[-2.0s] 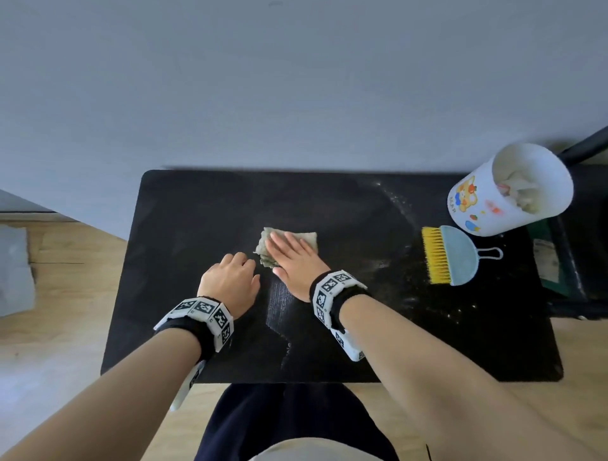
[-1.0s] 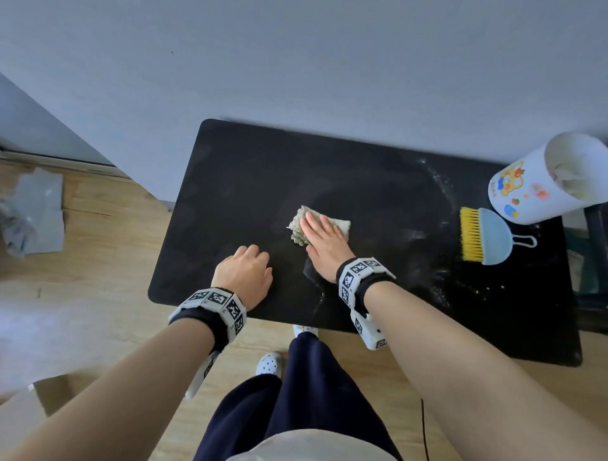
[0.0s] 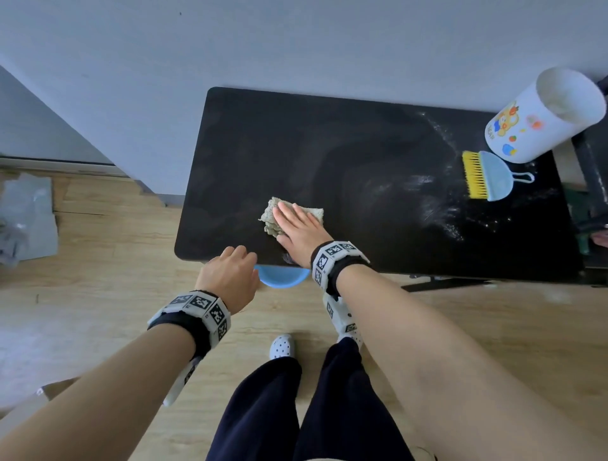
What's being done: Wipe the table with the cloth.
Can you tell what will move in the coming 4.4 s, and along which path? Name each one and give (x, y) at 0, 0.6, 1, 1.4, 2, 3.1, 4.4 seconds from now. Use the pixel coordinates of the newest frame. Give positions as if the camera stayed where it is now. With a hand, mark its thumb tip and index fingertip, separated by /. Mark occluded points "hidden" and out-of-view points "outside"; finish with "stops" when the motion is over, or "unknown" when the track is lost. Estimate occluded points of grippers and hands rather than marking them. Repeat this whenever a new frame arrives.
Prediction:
grey-green cloth: (288, 217) (305, 236) (347, 244) (299, 247) (408, 215) (343, 197) (399, 139)
left hand: (255, 270)/(249, 270) (256, 262)/(249, 264) (256, 272)/(250, 272) (257, 272)/(252, 272) (326, 240)/(316, 241) (346, 214)/(336, 216) (357, 150)/(348, 154)
right hand: (281, 234)/(275, 208) (292, 258)/(289, 228) (331, 266)/(336, 236) (289, 270)/(288, 239) (400, 221)/(409, 196) (361, 202)/(349, 179) (394, 129)/(400, 110)

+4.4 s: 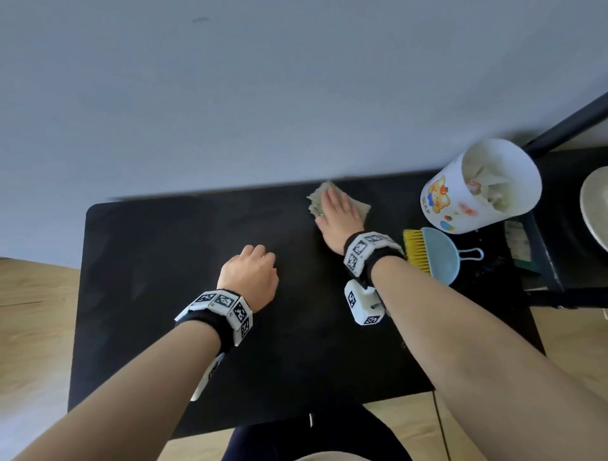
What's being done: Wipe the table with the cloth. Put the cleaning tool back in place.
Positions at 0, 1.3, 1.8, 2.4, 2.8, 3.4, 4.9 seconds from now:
grey-green cloth: (336, 202) (426, 350) (477, 338) (509, 337) (499, 336) stops
blue hand brush with yellow bristles: (436, 255) (436, 255) (436, 255) (436, 255) (436, 255) (448, 261) (312, 288)
left hand: (275, 266)/(268, 266) (376, 355)/(365, 348) (408, 340)/(396, 334) (435, 321)/(424, 312) (435, 274)/(432, 270) (424, 250)/(424, 236) (280, 278)/(280, 270)
right hand: (319, 218)/(325, 190) (407, 369)/(403, 331) (458, 354)/(456, 320) (478, 343)/(472, 317) (485, 305)/(484, 289) (465, 266)/(473, 272) (342, 284)/(329, 263)

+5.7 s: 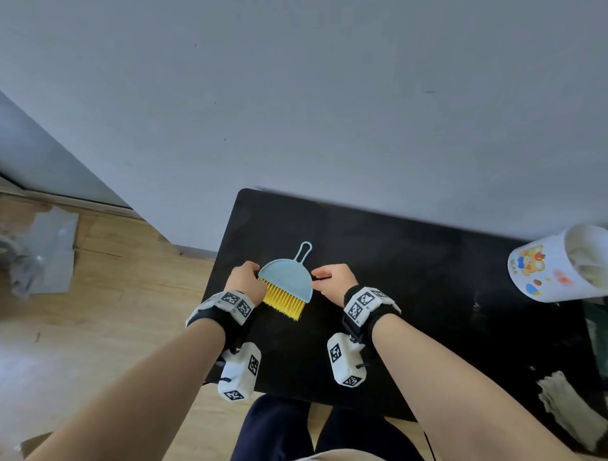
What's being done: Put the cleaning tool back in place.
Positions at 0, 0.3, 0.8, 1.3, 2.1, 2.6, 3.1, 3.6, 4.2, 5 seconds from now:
grey-green cloth: (573, 409) (573, 409) (573, 409) (573, 409) (573, 409) hidden hidden hidden (565, 397) (561, 374)
small white bin with cartoon print: (562, 264) (562, 264) (562, 264) (562, 262) (522, 250) (383, 236) (360, 236) (347, 231) stops
left hand: (257, 281)/(257, 265) (304, 260)/(302, 253) (473, 230)/(461, 223) (555, 242)/(541, 234) (520, 245)/(528, 234) (380, 235)/(377, 223) (339, 230)/(336, 219) (419, 257)/(425, 247) (525, 373)/(523, 362) (523, 394)/(522, 380)
right hand: (311, 282)/(312, 271) (347, 273)/(350, 265) (525, 252)/(522, 244) outside (594, 265)/(586, 240) (434, 249)/(427, 221) (402, 247)/(398, 220) (469, 270)/(459, 255) (581, 397)/(565, 387) (548, 394)/(566, 365)

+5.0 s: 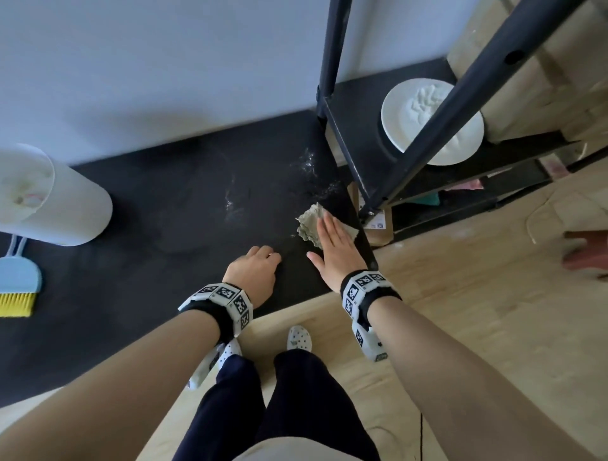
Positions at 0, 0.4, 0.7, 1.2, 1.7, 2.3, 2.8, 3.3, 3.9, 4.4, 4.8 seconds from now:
grey-green cloth: (323, 226) (354, 263) (329, 227) (296, 211) (184, 241) (261, 192) (169, 201) (266, 165) (280, 132) (215, 144) (307, 123)
left hand: (272, 265)/(281, 251) (295, 271)/(304, 257) (258, 264)/(265, 252) (205, 273)/(208, 262) (147, 278)/(152, 268) (133, 263)/(141, 253) (122, 261)/(129, 251) (165, 233)/(169, 223) (191, 209)/(193, 202) (181, 203)/(183, 197) (233, 183)/(235, 177)
right hand: (309, 251)/(321, 217) (338, 289)/(358, 256) (306, 248)/(325, 218) (281, 232)/(288, 204) (180, 268)/(179, 234) (241, 209)/(258, 184) (161, 223)/(166, 197) (251, 181)/(264, 158) (267, 151)/(274, 127) (212, 163)/(208, 141) (297, 140)/(310, 119)

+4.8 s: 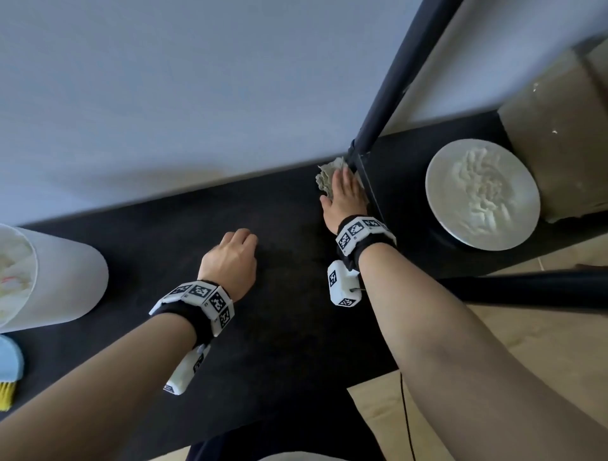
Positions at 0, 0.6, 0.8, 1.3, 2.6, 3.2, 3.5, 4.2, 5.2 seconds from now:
grey-green cloth: (336, 179) (311, 278) (314, 287) (367, 269) (380, 328) (257, 282) (335, 237) (317, 201) (261, 301)
left hand: (250, 255)/(252, 244) (257, 285)/(261, 272) (265, 290)/(269, 277) (271, 298)/(276, 284) (211, 343)/(219, 327) (187, 310)/(194, 294) (187, 308)/(192, 295) (171, 328)/(172, 312) (101, 405)/(108, 383)
right hand: (323, 197)/(338, 171) (296, 297)/(301, 260) (299, 300)/(303, 265) (337, 280)/(358, 249) (356, 324)/(382, 301) (252, 297)/(253, 261) (318, 249)/(333, 221) (303, 214)/(314, 187) (256, 302)/(268, 267)

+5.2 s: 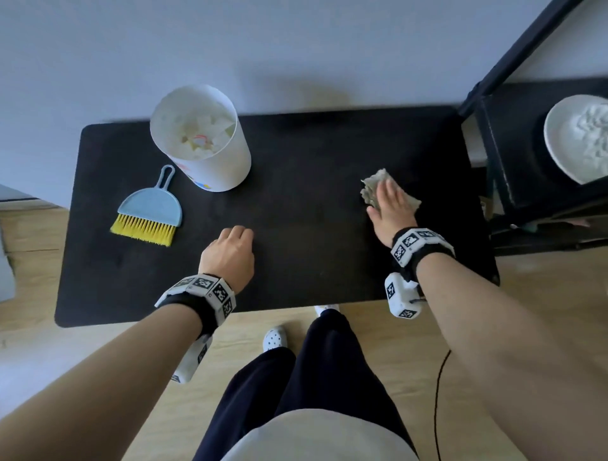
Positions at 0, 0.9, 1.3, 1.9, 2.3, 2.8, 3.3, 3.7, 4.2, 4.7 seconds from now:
grey-green cloth: (388, 193) (388, 258) (327, 273) (468, 243) (470, 233) (465, 236) stops
small white bin with cartoon print: (200, 138) (200, 138) (200, 138) (200, 138) (200, 138) (200, 138) (209, 143) (224, 138) (365, 117) (424, 124)
left hand: (247, 251)/(248, 240) (270, 280)/(273, 268) (288, 265)/(290, 256) (390, 252)/(389, 244) (383, 240)/(381, 232) (233, 173)/(236, 161) (150, 139)/(155, 122) (178, 132)/(177, 119) (337, 110)/(333, 95) (409, 111)/(402, 96)
right hand: (367, 208)/(379, 183) (366, 276)/(378, 244) (317, 292)/(310, 260) (439, 258)/(446, 229) (441, 242)/(440, 232) (316, 161)/(319, 145) (223, 130)/(232, 107) (243, 136)/(242, 109) (403, 119)/(409, 90) (475, 120)/(482, 94)

